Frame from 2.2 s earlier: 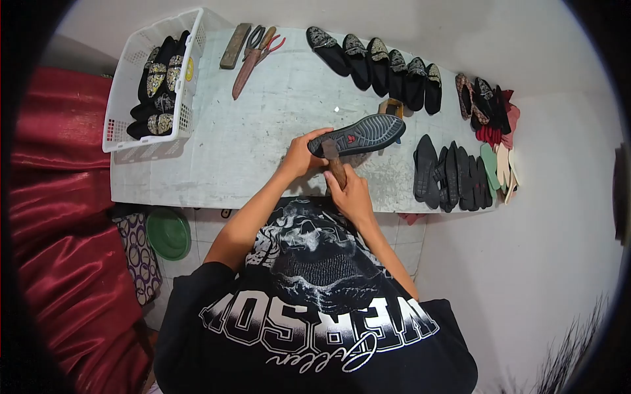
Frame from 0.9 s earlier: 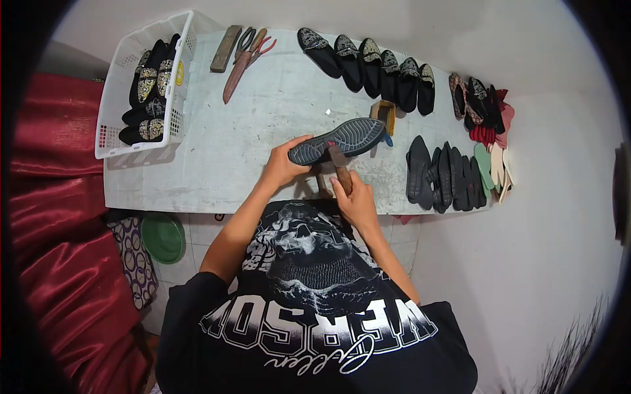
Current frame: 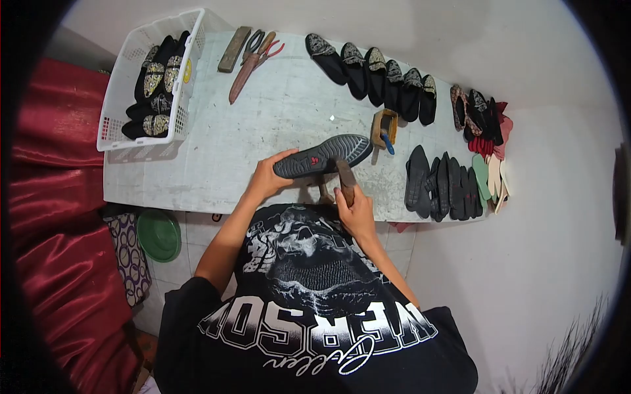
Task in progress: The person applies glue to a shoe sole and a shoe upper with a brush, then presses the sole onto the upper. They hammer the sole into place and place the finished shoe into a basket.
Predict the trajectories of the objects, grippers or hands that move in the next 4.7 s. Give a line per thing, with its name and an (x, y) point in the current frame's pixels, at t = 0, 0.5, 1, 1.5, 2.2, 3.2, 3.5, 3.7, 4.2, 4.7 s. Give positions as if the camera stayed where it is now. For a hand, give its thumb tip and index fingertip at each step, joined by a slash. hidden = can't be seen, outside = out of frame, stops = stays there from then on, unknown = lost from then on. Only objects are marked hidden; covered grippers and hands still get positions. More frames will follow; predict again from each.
wooden-handled hammer: (346, 180) (342, 165) (353, 171) (354, 171) (366, 176) (376, 161) (372, 153) (374, 149) (372, 137) (367, 129)
iron cobbler's anvil: (323, 189) (323, 189) (323, 189) (323, 189) (323, 189) (323, 189) (323, 189) (323, 189) (346, 177) (351, 177)
left hand: (291, 180)/(297, 151) (290, 182)/(297, 152) (290, 180)/(296, 151) (291, 180)/(299, 151) (291, 178)/(297, 150) (291, 179)/(297, 151) (294, 179)/(297, 152) (300, 183)/(297, 155) (324, 202)/(303, 176) (323, 117)/(331, 127)
right hand: (335, 190)/(344, 194) (334, 175)/(345, 180) (340, 180)/(349, 184) (344, 178)/(354, 184) (351, 183)/(359, 189) (360, 169)/(366, 177) (352, 159)/(362, 164) (346, 153)/(362, 154) (345, 148)/(357, 145) (343, 145)/(355, 142)

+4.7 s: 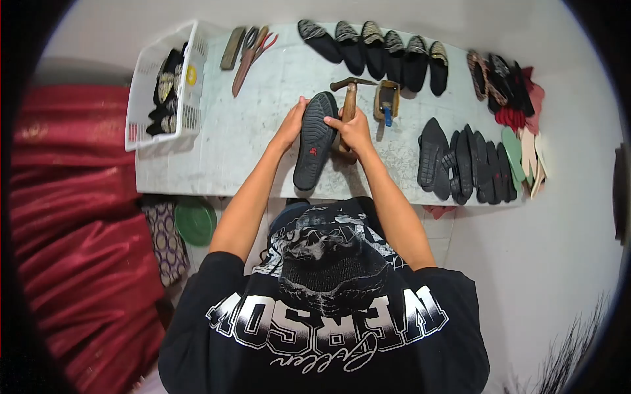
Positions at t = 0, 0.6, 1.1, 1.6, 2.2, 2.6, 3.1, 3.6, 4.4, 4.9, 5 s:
wooden-handled hammer: (350, 100) (347, 110) (330, 100) (334, 104) (334, 108) (351, 129) (350, 166) (346, 191) (333, 188) (328, 170) (327, 167)
iron cobbler's anvil: (343, 153) hidden hidden hidden hidden (343, 139) stops
left hand: (299, 96)/(317, 104) (312, 88)/(321, 102) (296, 92)/(302, 103) (296, 90)/(301, 101) (299, 90)/(302, 103) (315, 93)/(306, 104) (311, 92)/(304, 107) stops
right hand: (324, 120)/(340, 116) (322, 120)/(333, 127) (313, 116)/(328, 118) (322, 117)/(333, 120) (328, 119)/(336, 120) (342, 138)/(349, 138) (342, 177)/(351, 170) (350, 200)/(354, 195) (342, 198)/(343, 193) (336, 181)/(338, 174) (337, 177)/(339, 170)

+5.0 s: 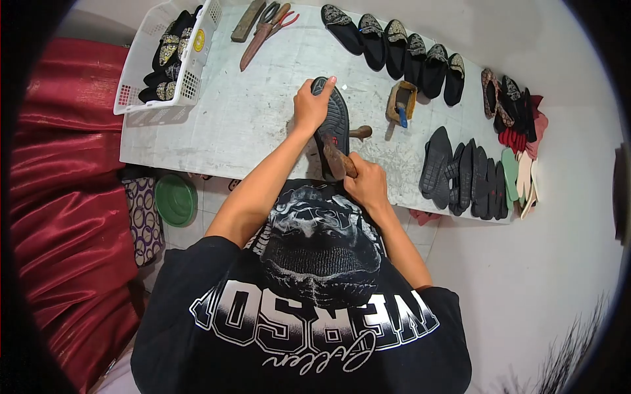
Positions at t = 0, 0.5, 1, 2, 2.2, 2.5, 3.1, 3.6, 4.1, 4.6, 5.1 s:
wooden-handled hammer: (339, 160) (340, 142) (333, 137) (338, 96) (339, 115) (353, 137) (392, 156) (388, 158) (377, 174) stops
left hand: (335, 79)/(323, 91) (313, 75)/(320, 79) (335, 138)/(307, 86) (342, 141)/(309, 85) (342, 141)/(311, 85) (341, 141)/(307, 85) (400, 173)/(394, 146) (395, 168)/(396, 144) (317, 92)/(315, 82) (336, 177)/(323, 161) (328, 181)/(318, 171)
right hand: (349, 172)/(352, 164) (348, 156)/(349, 146) (345, 150)/(345, 141) (334, 107)/(346, 105) (336, 126)/(348, 123) (343, 144)/(352, 144) (385, 169)/(391, 165) (378, 174)/(388, 165) (348, 164)/(355, 145) (330, 96)/(339, 78) (329, 87)/(336, 78)

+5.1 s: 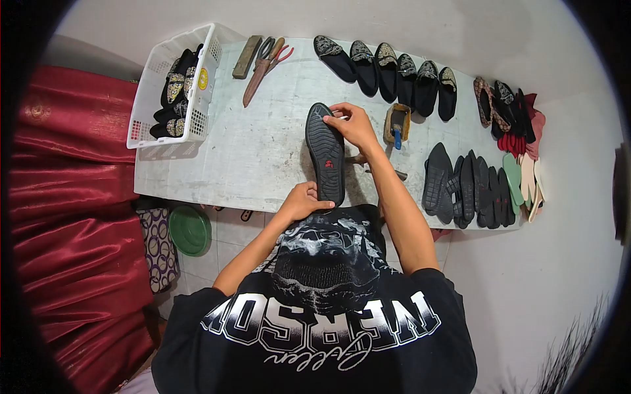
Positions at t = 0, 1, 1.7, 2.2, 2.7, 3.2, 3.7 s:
black loafer with gold sequins: (325, 155) (346, 152) (273, 170) (186, 175) (160, 119) (169, 88) (180, 93)
left hand: (331, 207)/(321, 199) (295, 173)/(302, 157) (207, 211)/(206, 186) (134, 184)/(145, 178) (129, 102)/(132, 99) (167, 63)/(167, 62) (175, 63)/(174, 62)
right hand: (324, 119)/(330, 110) (393, 137)/(397, 126) (341, 151)/(323, 128) (189, 157)/(196, 154) (148, 144)/(151, 132) (144, 110)/(156, 98) (148, 113)/(159, 105)

